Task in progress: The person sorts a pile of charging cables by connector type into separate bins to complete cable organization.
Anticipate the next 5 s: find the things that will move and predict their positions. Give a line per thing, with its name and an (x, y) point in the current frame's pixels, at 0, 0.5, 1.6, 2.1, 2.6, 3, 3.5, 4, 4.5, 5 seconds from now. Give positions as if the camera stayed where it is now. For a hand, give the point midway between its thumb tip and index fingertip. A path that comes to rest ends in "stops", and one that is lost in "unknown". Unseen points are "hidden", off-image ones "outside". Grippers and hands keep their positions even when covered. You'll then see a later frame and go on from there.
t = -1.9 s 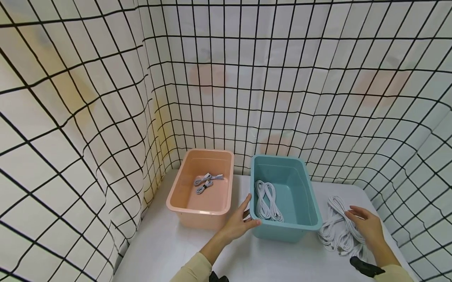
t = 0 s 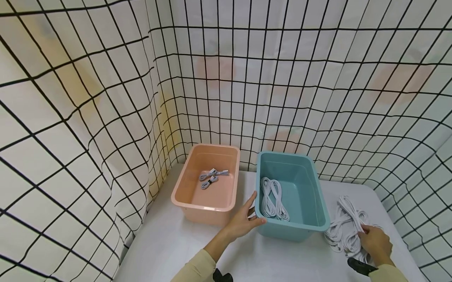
white coiled cable bundle: (353, 215) (355, 216) (360, 210) (360, 209) (360, 206) (359, 203) (355, 197) (348, 190) (339, 181) (327, 176)
right hand: (363, 229) (367, 228) (372, 219) (371, 217) (372, 214) (372, 211) (366, 206) (360, 199) (351, 191) (340, 186)

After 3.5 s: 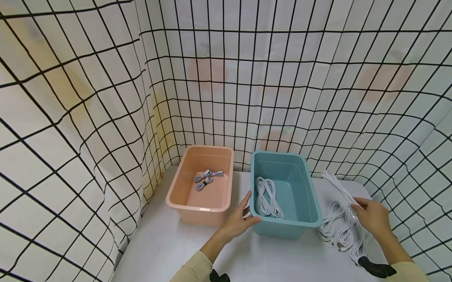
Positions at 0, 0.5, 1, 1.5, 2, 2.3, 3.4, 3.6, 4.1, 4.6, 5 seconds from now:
white coiled cable bundle: (345, 193) (339, 186) (330, 178) (319, 173) (310, 171) (275, 198) stops
right hand: (356, 201) (350, 194) (341, 187) (331, 182) (321, 178) (315, 174) (327, 183) (330, 185) (340, 193) (346, 203) (345, 211)

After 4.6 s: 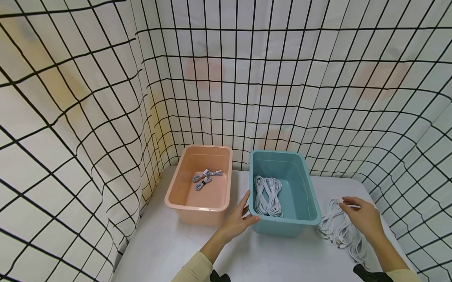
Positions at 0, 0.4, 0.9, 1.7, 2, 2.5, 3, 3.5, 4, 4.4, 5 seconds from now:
white coiled cable bundle: (329, 218) (329, 218) (329, 218) (330, 217) (329, 216) (330, 217) (334, 212) (336, 205) (336, 196) (337, 188) (327, 181)
right hand: (344, 201) (344, 208) (340, 216) (333, 220) (333, 218) (337, 218) (341, 211) (343, 205) (343, 197) (344, 190) (333, 180)

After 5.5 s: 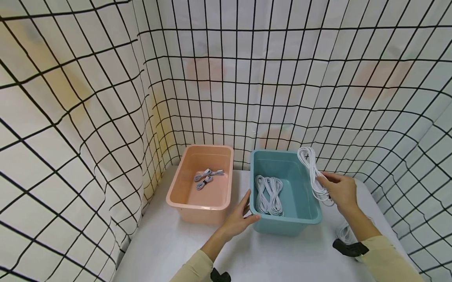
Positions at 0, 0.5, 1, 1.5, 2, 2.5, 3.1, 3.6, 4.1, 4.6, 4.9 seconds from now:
white coiled cable bundle: (315, 175) (309, 173) (286, 197) stops
right hand: (322, 174) (317, 172) (315, 170) (319, 174) (324, 176) (333, 181) (351, 193) (359, 203) (363, 213) (357, 229) (353, 235)

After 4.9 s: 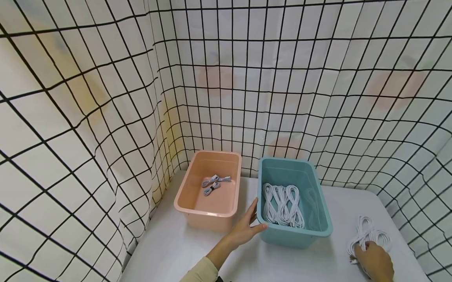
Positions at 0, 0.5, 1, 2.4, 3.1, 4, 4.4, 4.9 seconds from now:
white coiled cable bundle: (361, 237) (360, 237) (362, 236) (359, 213) (350, 195) (325, 183) (314, 180) (297, 176)
right hand: (366, 250) (365, 252) (368, 247) (370, 218) (360, 198) (335, 186) (324, 182) (304, 178)

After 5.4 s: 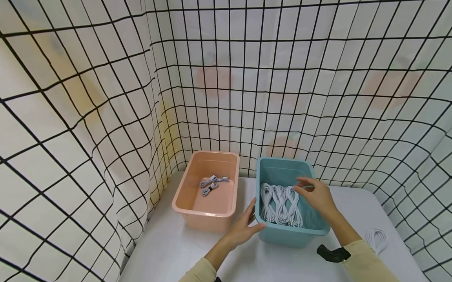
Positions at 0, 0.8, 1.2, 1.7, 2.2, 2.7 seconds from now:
right hand: (298, 182) (311, 185) (317, 187) (327, 189) (341, 197) (355, 208)

